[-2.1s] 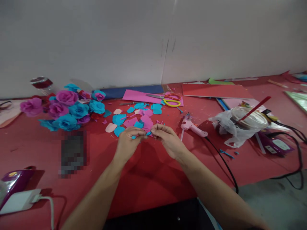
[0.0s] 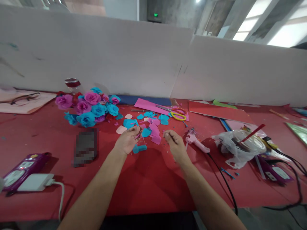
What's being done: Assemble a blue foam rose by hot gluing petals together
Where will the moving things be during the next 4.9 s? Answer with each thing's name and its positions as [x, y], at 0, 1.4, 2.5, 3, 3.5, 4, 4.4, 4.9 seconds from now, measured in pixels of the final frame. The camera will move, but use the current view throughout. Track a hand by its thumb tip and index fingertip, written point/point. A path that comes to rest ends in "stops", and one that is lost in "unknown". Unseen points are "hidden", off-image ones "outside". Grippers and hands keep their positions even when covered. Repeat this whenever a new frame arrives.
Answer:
thin stick with blue rolled bud: [140, 130] [143, 130] [148, 139] [145, 131] [137, 129] [149, 127] [144, 126] [175, 116]
left hand: [141, 128]/[138, 129] [144, 132]/[143, 132] [157, 141]/[155, 141] [150, 134]/[146, 134] [141, 126]/[143, 129] [152, 135]/[151, 133] [148, 132]/[145, 133] [144, 147]/[143, 145]
right hand: [166, 134]/[165, 138] [158, 153]/[163, 164] [261, 183]/[255, 177] [147, 137]/[144, 139] [152, 136]/[149, 136] [151, 134]/[150, 139] [149, 138]/[149, 144] [169, 127]/[169, 125]

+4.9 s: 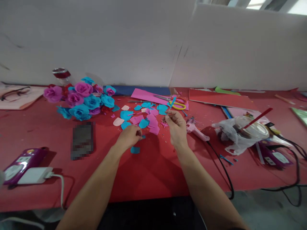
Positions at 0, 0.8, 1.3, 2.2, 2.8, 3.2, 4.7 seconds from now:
thin stick with blue rolled bud: [173, 104] [159, 113] [162, 116] [159, 118] [159, 117] [155, 120] [168, 127]
blue foam petal: [143, 137] [148, 123] [148, 124] [148, 125] [151, 130] [151, 131] [157, 138]
left hand: [142, 138]/[141, 136] [147, 124]/[147, 124] [145, 122]/[144, 123] [149, 131]/[149, 116] [151, 128]/[151, 128] [150, 127]/[150, 129] [148, 129]/[152, 126]
right hand: [167, 117]/[166, 115] [155, 124]/[154, 122] [152, 122]/[152, 126] [152, 123]/[152, 127] [153, 124]/[155, 127] [149, 125]/[151, 129] [168, 136]/[167, 138]

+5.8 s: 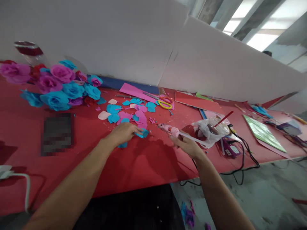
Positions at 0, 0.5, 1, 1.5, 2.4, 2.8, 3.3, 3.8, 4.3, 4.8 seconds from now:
thin stick with blue rolled bud: hidden hidden hidden hidden [108, 100] [128, 104] [137, 109] [138, 112] stops
blue foam petal: [143, 134] [143, 133] [142, 133] [143, 132] [146, 104] [148, 110] [145, 111] stops
pink hot glue gun: hidden [162, 135] [165, 132] [172, 123] [175, 124] stops
left hand: [131, 134]/[142, 135] [132, 134]/[143, 136] [132, 135]/[143, 136] [132, 134]/[141, 136] [112, 106]/[116, 106] [132, 111]/[134, 115] [138, 117]/[137, 119] [140, 119]/[140, 121] [141, 118]/[141, 121] [141, 120]/[140, 118]

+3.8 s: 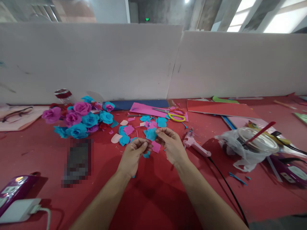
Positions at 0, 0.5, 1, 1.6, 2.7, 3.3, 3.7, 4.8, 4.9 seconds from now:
blue foam petal: [152, 134] [152, 134] [152, 135] [153, 135] [144, 130] [146, 132] [148, 128] [144, 134] [143, 134]
left hand: [149, 142]/[149, 144] [150, 142]/[150, 144] [150, 143]/[149, 141] [150, 143]/[149, 140] [143, 139]/[141, 136] [147, 143]/[144, 139] [146, 141]/[147, 135] [141, 139]/[139, 137] [140, 138]/[138, 135]
right hand: [157, 131]/[159, 133] [157, 130]/[159, 133] [157, 131]/[159, 134] [158, 131]/[160, 133] [148, 142]/[147, 141] [143, 142]/[142, 142] [146, 138]/[143, 139] [141, 144]/[144, 151] [141, 144]/[143, 151]

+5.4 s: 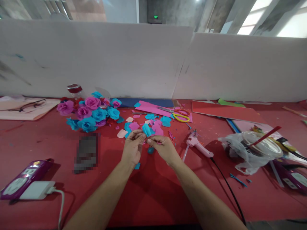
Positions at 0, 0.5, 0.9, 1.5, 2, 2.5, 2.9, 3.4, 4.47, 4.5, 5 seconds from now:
blue foam petal: [147, 130] [149, 131] [151, 132] [148, 130] [149, 130] [148, 130] [148, 132] [145, 133] [147, 133] [147, 133] [143, 135]
left hand: [145, 135]/[141, 132] [148, 136]/[146, 137] [149, 137]/[150, 136] [148, 136]/[145, 136] [148, 135]/[147, 134] [148, 136]/[146, 137] [148, 138]/[146, 139] [148, 139]/[145, 137] [148, 138]/[144, 130] [148, 138]/[144, 130] [148, 141]/[141, 131]

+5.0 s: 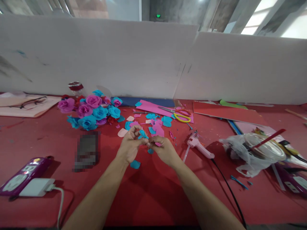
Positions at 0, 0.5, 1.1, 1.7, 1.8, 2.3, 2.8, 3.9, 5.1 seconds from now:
thin stick with blue rolled bud: [144, 135] [143, 134] [145, 133] [144, 132] [145, 134] [146, 136] [153, 131] [161, 129] [177, 120]
blue foam petal: [143, 134] [142, 134] [145, 132] [144, 132] [145, 134] [145, 135] [153, 130] [162, 128] [177, 119]
left hand: [149, 140]/[142, 131] [150, 140]/[142, 131] [148, 137]/[148, 136] [147, 138]/[144, 135] [149, 140]/[143, 132] [151, 140]/[145, 126] [147, 134]/[148, 131] [156, 140]/[158, 142] [136, 129]/[133, 128]
right hand: [146, 144]/[144, 146] [148, 143]/[145, 146] [149, 141]/[147, 144] [146, 143]/[145, 147] [146, 143]/[145, 146] [150, 140]/[147, 139] [155, 135]/[155, 132] [160, 131]/[154, 134] [171, 127]/[171, 132]

